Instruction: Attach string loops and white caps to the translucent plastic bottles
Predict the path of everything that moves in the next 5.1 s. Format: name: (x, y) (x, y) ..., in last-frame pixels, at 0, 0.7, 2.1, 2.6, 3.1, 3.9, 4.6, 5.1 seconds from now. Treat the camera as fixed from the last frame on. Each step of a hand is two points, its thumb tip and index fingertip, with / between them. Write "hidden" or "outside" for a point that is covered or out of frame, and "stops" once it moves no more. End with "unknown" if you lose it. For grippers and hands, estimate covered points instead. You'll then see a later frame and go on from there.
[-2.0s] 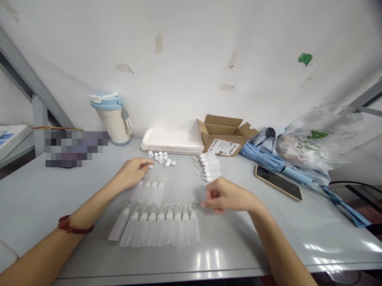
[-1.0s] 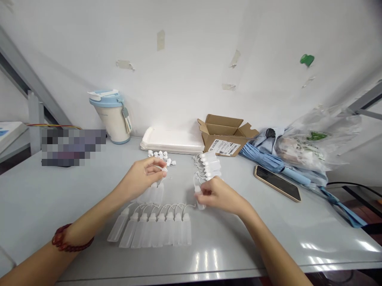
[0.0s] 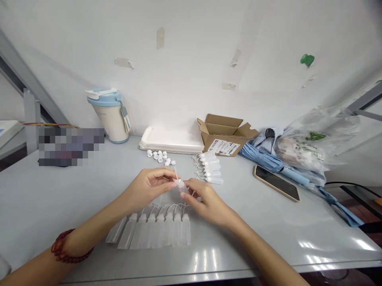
left hand: (178, 182)/(179, 182) (178, 186)/(178, 182) (181, 183)/(178, 194) (179, 182)/(177, 188) (178, 180)/(170, 195) (178, 179)/(168, 198) (180, 185)/(171, 199) (180, 183)/(172, 200)
right hand: (182, 194)/(185, 200) (188, 182)/(185, 185) (188, 180)/(187, 183) (188, 186)/(184, 181) (189, 185)/(183, 180) (187, 183)/(180, 183) (189, 177)/(184, 185) (186, 184)/(181, 192)

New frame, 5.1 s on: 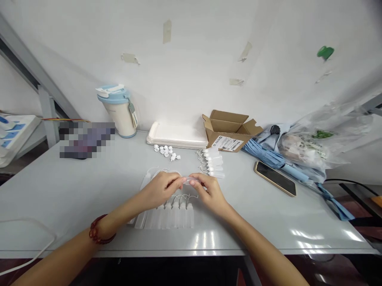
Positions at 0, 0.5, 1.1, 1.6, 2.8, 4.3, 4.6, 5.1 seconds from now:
translucent plastic bottle with string loop: (189, 181) (194, 185) (217, 163) (219, 165) (216, 162) stops
translucent plastic bottle with string loop: (190, 216) (190, 216) (190, 216) (190, 216) (190, 216) (189, 187) (188, 190) (189, 193)
small white cap: hidden (187, 186) (209, 163) stops
small white cap: hidden hidden hidden hidden (170, 157) (181, 176) (185, 181) (185, 178)
left hand: (185, 178)/(178, 191) (186, 191)/(179, 196) (174, 162)/(178, 161) (176, 164)/(179, 164) (171, 159)/(175, 155) (179, 174)/(182, 168) (185, 180)/(188, 176) (187, 179)/(187, 175)
right hand: (191, 179)/(186, 185) (194, 177)/(203, 191) (219, 160)/(216, 160) (218, 169)/(219, 166) (220, 168)/(226, 167) (184, 188)/(187, 190) (184, 193)/(185, 194) (183, 203)/(187, 197)

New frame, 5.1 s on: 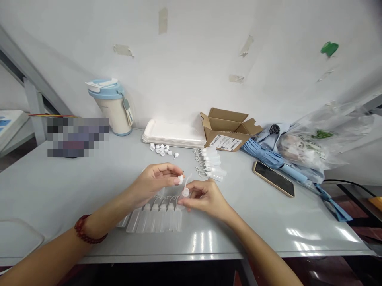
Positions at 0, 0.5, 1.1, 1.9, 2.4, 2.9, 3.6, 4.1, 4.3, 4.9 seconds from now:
translucent plastic bottle with string loop: (184, 195) (185, 191) (187, 192) (185, 176) (185, 177) (186, 178) (187, 180) (185, 178) (185, 178) (186, 181)
small white cap: (180, 180) (185, 183) (183, 182) (178, 172) (178, 173) (178, 176) hidden hidden hidden hidden
left hand: (183, 180)/(182, 176) (185, 184)/(185, 180) (183, 181)/(185, 179) (178, 174)/(179, 171) (179, 173)/(179, 178) (180, 173)/(173, 189) (181, 176)/(178, 187) (181, 173)/(173, 190) (180, 172)/(175, 190) (181, 180)/(174, 194)
right hand: (178, 206)/(182, 199) (177, 203)/(185, 203) (182, 190)/(184, 192) (190, 176)/(186, 177) (192, 176)/(188, 176) (193, 175)/(189, 177) (194, 174)/(191, 178) (189, 183)/(184, 175) (190, 184)/(185, 175) (191, 181)/(188, 185)

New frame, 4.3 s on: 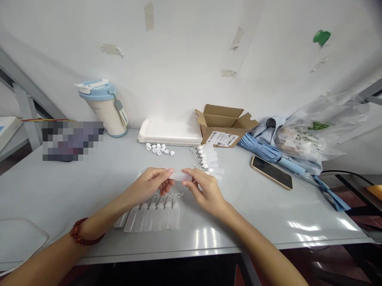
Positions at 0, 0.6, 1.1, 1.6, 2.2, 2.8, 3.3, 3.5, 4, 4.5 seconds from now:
translucent plastic bottle with string loop: (181, 176) (183, 179) (179, 180) (181, 182) (180, 179) (181, 182) (213, 165) stops
small white cap: hidden hidden hidden hidden (173, 179) (174, 182) (205, 164) stops
left hand: (176, 170)/(171, 188) (176, 178)/(170, 193) (175, 174)/(166, 193) (176, 178)/(163, 194) (172, 174)/(167, 191) (176, 180)/(168, 196) (149, 153)/(155, 152) (152, 154)/(160, 152) (154, 156)/(159, 155) (157, 160)/(158, 158)
right hand: (185, 181)/(180, 173) (187, 178)/(184, 183) (184, 184)/(180, 178) (185, 184)/(179, 182) (184, 181)/(178, 177) (185, 182)/(177, 184) (208, 161)/(204, 157) (214, 160)/(211, 159) (215, 168)/(213, 165) (215, 169)/(218, 166)

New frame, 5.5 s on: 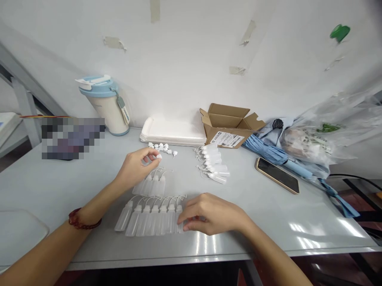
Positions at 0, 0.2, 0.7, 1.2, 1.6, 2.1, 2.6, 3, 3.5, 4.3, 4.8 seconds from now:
translucent plastic bottle with string loop: (179, 219) (179, 219) (185, 216) (190, 181) (186, 180) (184, 183) (188, 185) (186, 182) (187, 184) (185, 186) (184, 179)
small white cap: (159, 156) (160, 158) (163, 162) (171, 171) (175, 174) (178, 178) (179, 181) (178, 179) (179, 181) (178, 184) (176, 177)
left hand: (160, 158)/(159, 156) (161, 160)/(160, 158) (164, 163)/(163, 162) (172, 173)/(171, 173) (175, 175)/(179, 174) (176, 178)/(179, 180) (178, 180)/(181, 184) (179, 176)/(180, 185) (181, 180)/(181, 190) (180, 179)/(173, 194) (178, 174)/(168, 189)
right hand: (185, 230)/(180, 230) (184, 232)/(179, 231) (186, 227)/(181, 230) (191, 189)/(185, 188) (190, 189)/(183, 191) (190, 193)/(181, 195) (187, 189)/(186, 186) (186, 183)/(187, 183) (186, 181)/(187, 179) (185, 185)/(185, 181) (187, 186)/(183, 177)

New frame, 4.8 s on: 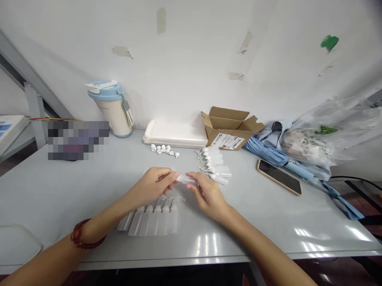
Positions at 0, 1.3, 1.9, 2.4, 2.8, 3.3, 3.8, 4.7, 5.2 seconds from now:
translucent plastic bottle with string loop: (186, 180) (186, 180) (187, 182) (186, 182) (186, 183) (188, 184) (189, 184) (220, 158) (220, 162)
small white cap: (178, 177) hidden (180, 182) (180, 183) (180, 183) (181, 184) (194, 173) (212, 159) (212, 162)
left hand: (180, 174)/(171, 189) (181, 177)/(178, 187) (181, 184)/(180, 187) (181, 179)/(174, 194) (184, 184)/(177, 195) (182, 186)/(180, 190) (183, 181)/(175, 198) (151, 152)/(155, 150) (150, 155)/(157, 151)
right hand: (189, 186)/(185, 177) (191, 184)/(185, 177) (191, 181)/(184, 184) (191, 184)/(184, 180) (193, 179)/(187, 187) (192, 177)/(195, 191) (192, 186)/(185, 183) (223, 154)/(220, 154) (221, 162)/(219, 159)

